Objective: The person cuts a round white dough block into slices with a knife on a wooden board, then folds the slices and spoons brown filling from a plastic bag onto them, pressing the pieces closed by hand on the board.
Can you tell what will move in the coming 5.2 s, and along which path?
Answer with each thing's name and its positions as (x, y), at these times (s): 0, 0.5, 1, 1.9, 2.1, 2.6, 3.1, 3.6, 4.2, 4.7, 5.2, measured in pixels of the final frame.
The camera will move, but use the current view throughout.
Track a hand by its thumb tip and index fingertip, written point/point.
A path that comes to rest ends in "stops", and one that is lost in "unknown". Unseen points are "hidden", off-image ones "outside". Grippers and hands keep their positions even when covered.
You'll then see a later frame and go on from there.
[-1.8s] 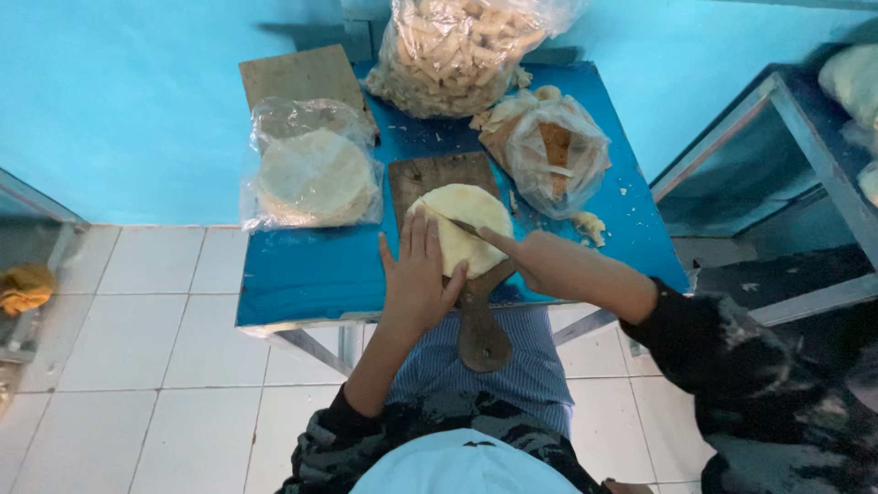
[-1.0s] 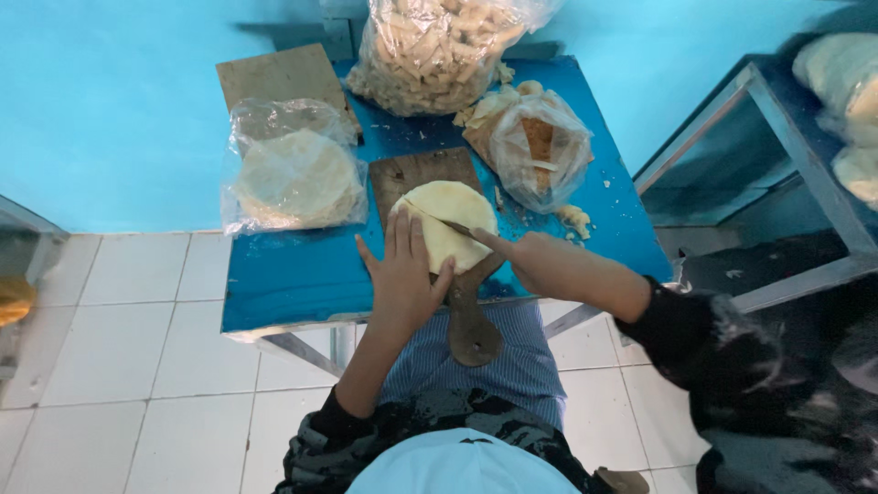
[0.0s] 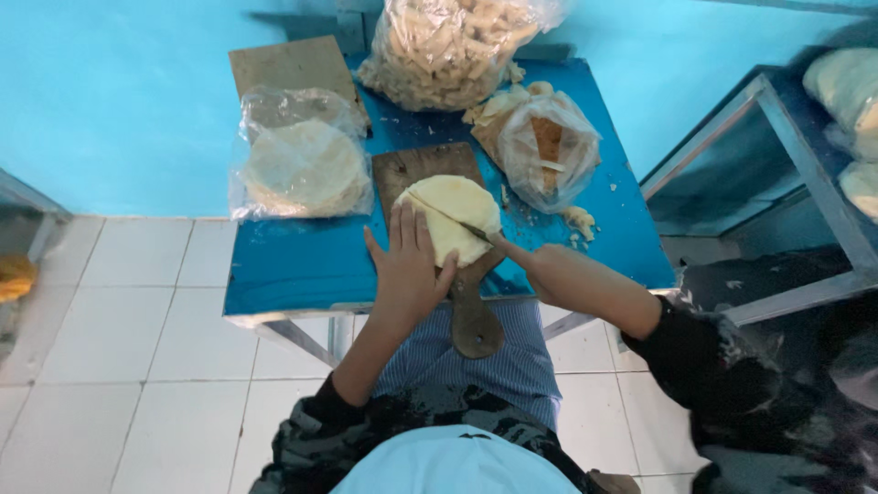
knife with wooden handle: (499, 243) (502, 244) (511, 255) (559, 303) (672, 274) (620, 235) (635, 259) stops
stack of white dough sheets: (446, 220) (446, 220) (446, 220) (460, 231) (456, 231) (456, 231) (457, 232) (461, 232) (467, 242) (455, 251) (472, 237)
half-round stack of dough sheets: hidden hidden hidden hidden hidden hidden hidden hidden hidden (502, 223) (587, 216)
left hand: (454, 251)/(416, 208) (452, 251)/(414, 209) (449, 253)/(412, 210) (460, 263)/(424, 216) (451, 262)/(419, 216) (456, 269)/(430, 214) (442, 220)/(413, 188) (445, 212)/(436, 177) (458, 235)/(468, 193) (449, 235)/(457, 183) (455, 205)/(448, 172)
right hand: (535, 274)/(497, 228) (543, 279)/(502, 233) (542, 289)/(507, 241) (595, 344)/(569, 288) (654, 280)/(683, 235) (610, 256)/(635, 214) (466, 221)/(442, 166) (446, 221)/(406, 155) (494, 230)/(444, 169) (521, 213)/(470, 156) (593, 202)/(589, 121)

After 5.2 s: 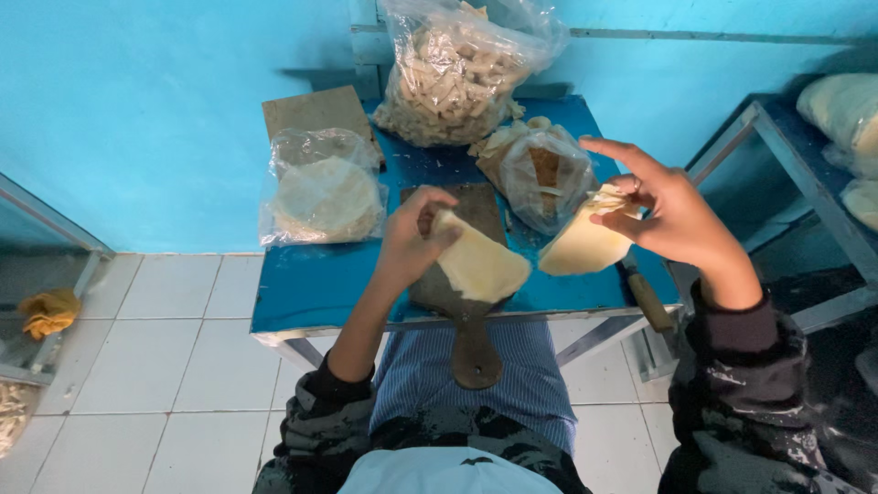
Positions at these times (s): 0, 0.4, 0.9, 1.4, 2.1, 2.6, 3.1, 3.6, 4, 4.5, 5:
stack of white dough sheets: (479, 259) (471, 262) (461, 253) (461, 253) (461, 253) (465, 263) (458, 262) (461, 259) (468, 263) (466, 272) (465, 252)
half-round stack of dough sheets: (587, 236) (551, 254) (484, 303) (477, 332) (472, 286) hidden hidden hidden hidden hidden hidden
left hand: (463, 231)/(455, 200) (488, 288)/(488, 234) (436, 299)/(449, 284) (435, 346)/(446, 329) (442, 273)/(440, 270) (447, 241)/(436, 231) (420, 246)/(420, 232) (420, 237)/(413, 234) (455, 244)/(446, 227) (465, 274)/(458, 245) (460, 247)/(454, 234)
right hand: (593, 223)/(582, 148) (548, 245)/(532, 168) (526, 328)/(563, 320) (617, 387)/(544, 355) (522, 276)/(548, 224) (507, 255)/(531, 215) (505, 259)/(515, 220) (506, 248)/(511, 210) (515, 257)/(520, 222) (489, 288)/(486, 211) (490, 238)/(490, 170)

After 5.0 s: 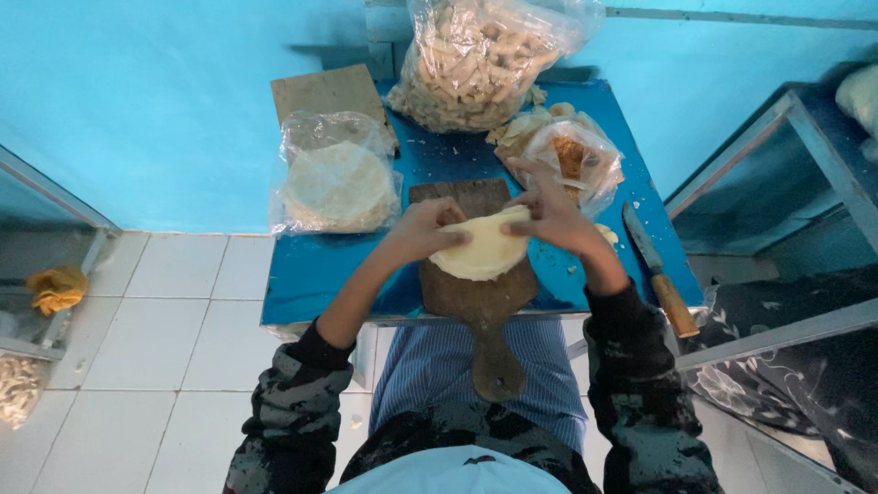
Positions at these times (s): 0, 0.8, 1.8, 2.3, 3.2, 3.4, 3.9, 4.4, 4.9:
knife with wooden handle: (654, 270) (654, 270) (654, 270) (654, 270) (605, 276) (533, 285) (512, 284) (510, 282) (510, 264)
left hand: (474, 238)/(467, 224) (501, 266)/(480, 215) (489, 270)/(468, 213) (454, 274)/(460, 256) (480, 282)/(481, 249) (478, 284)/(475, 244) (491, 288)/(479, 248) (495, 285)/(482, 249) (491, 285)/(482, 255)
right hand: (504, 230)/(508, 159) (504, 227)/(517, 175) (508, 218)/(522, 168) (548, 274)/(552, 245) (603, 305)/(619, 259) (540, 321)/(543, 262) (518, 320)/(515, 262) (517, 312)/(513, 257) (524, 299)/(518, 248)

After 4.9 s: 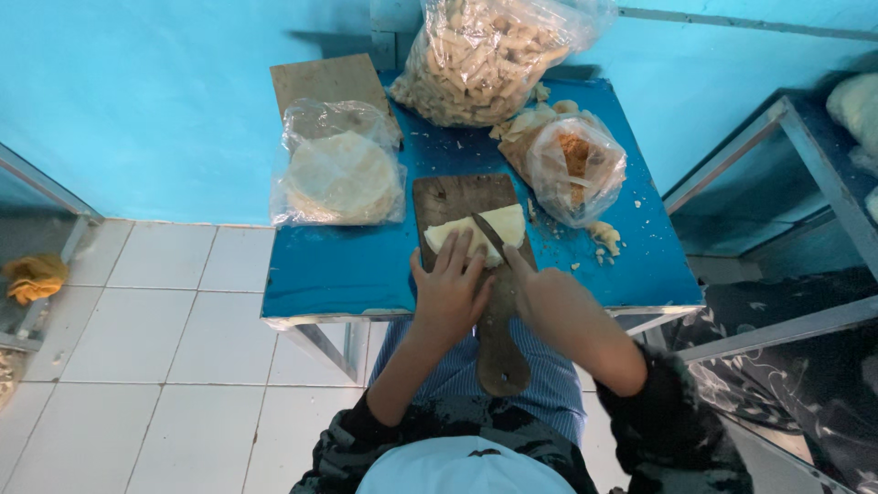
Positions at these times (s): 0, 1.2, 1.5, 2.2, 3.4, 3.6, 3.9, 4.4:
knife with wooden handle: (510, 261) (507, 250) (514, 256) (498, 246) (501, 256) (509, 259) (503, 254) (501, 260)
left hand: (489, 281)/(481, 251) (490, 281)/(483, 257) (490, 278)/(484, 256) (479, 275)/(474, 248) (472, 270)/(471, 239) (469, 269)/(470, 239) stops
right hand: (523, 296)/(517, 245) (513, 272)/(503, 236) (530, 282)/(517, 244) (502, 273)/(496, 239) (510, 288)/(495, 240) (532, 299)/(508, 245) (523, 291)/(500, 239) (518, 310)/(505, 250)

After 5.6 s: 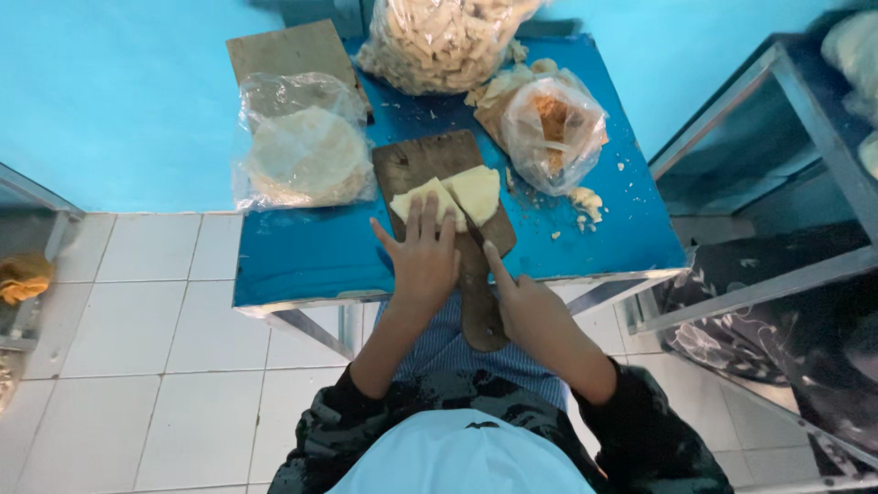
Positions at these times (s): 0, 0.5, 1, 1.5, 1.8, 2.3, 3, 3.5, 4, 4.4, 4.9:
knife with wooden handle: (491, 255) (552, 305) (516, 155) (440, 114) stops
wooden paddle cutting board: (446, 221) (447, 226) (449, 246) stops
stack of white dough sheets: (446, 200) (446, 205) (449, 223) (452, 224) (455, 226) (450, 228) (445, 243) (441, 243) (424, 193) (426, 182) (419, 167)
wedge of white dough sheets: hidden hidden hidden hidden hidden (480, 232) (505, 246) (521, 246) (559, 248) (556, 250) (474, 183)
left hand: (454, 252)/(450, 214) (449, 266)/(448, 224) (437, 290)/(446, 245) (452, 243)/(418, 206) (458, 245)/(425, 209) (446, 245)/(438, 206) (449, 254)/(453, 225) (439, 251)/(443, 224) (431, 180)/(422, 163) (424, 194)/(410, 155) (489, 348)/(487, 343)
right hand: (507, 300)/(494, 242) (567, 349)/(558, 281) (533, 213)/(540, 144) (460, 153)/(449, 76) (453, 193)/(432, 141) (481, 249)/(427, 171) (506, 259)/(458, 177) (522, 258)/(478, 177) (566, 264)/(540, 172) (556, 268)/(543, 173) (470, 179)/(478, 95)

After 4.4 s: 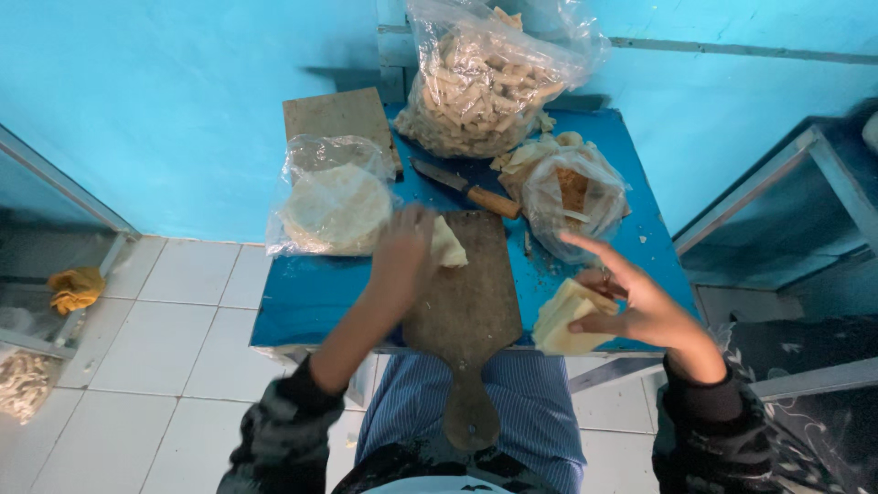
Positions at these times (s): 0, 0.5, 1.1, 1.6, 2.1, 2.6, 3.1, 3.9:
stack of white dough sheets: (442, 243) (434, 230) (434, 230) (434, 230) (434, 230) (434, 230) (454, 229) (441, 215)
wedge of white dough sheets: (572, 317) (494, 242) (458, 229) (480, 185) (478, 295) (479, 302) (499, 304) (504, 311)
left hand: (445, 249)/(435, 211) (496, 414)/(496, 407) (503, 395)/(504, 399) (502, 404)/(501, 399) (467, 313)/(478, 295) (468, 310)/(470, 293) (472, 210)/(442, 202) (463, 204)/(427, 194)
right hand: (572, 336)/(562, 239) (490, 238)/(503, 161) (448, 253)/(433, 178) (490, 185)/(508, 132) (479, 325)/(498, 283) (487, 321)/(527, 265) (502, 304)/(546, 252) (504, 309)/(547, 259)

